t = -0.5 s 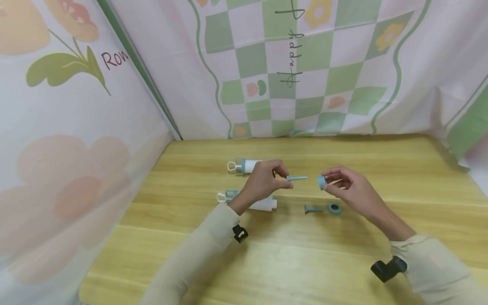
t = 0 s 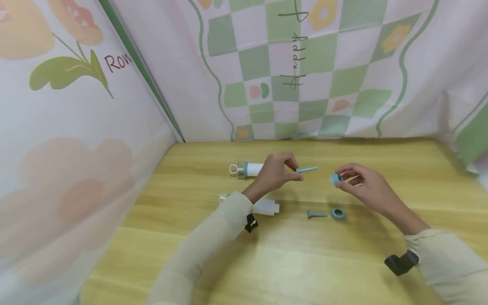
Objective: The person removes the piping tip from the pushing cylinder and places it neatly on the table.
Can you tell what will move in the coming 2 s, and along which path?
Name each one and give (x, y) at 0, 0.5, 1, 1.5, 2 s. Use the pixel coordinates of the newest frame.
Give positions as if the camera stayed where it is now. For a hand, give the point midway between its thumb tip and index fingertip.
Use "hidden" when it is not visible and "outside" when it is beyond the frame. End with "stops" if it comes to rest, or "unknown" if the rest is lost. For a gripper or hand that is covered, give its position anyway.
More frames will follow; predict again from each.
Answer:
slender teal piping tip: (307, 170) (312, 165) (316, 166) (318, 170) (314, 175)
teal screw ring: (336, 180) (335, 172) (334, 168) (333, 170) (333, 173)
left hand: (310, 175) (317, 168) (320, 169) (322, 173) (318, 177)
right hand: (345, 178) (345, 170) (342, 167) (342, 170) (340, 172)

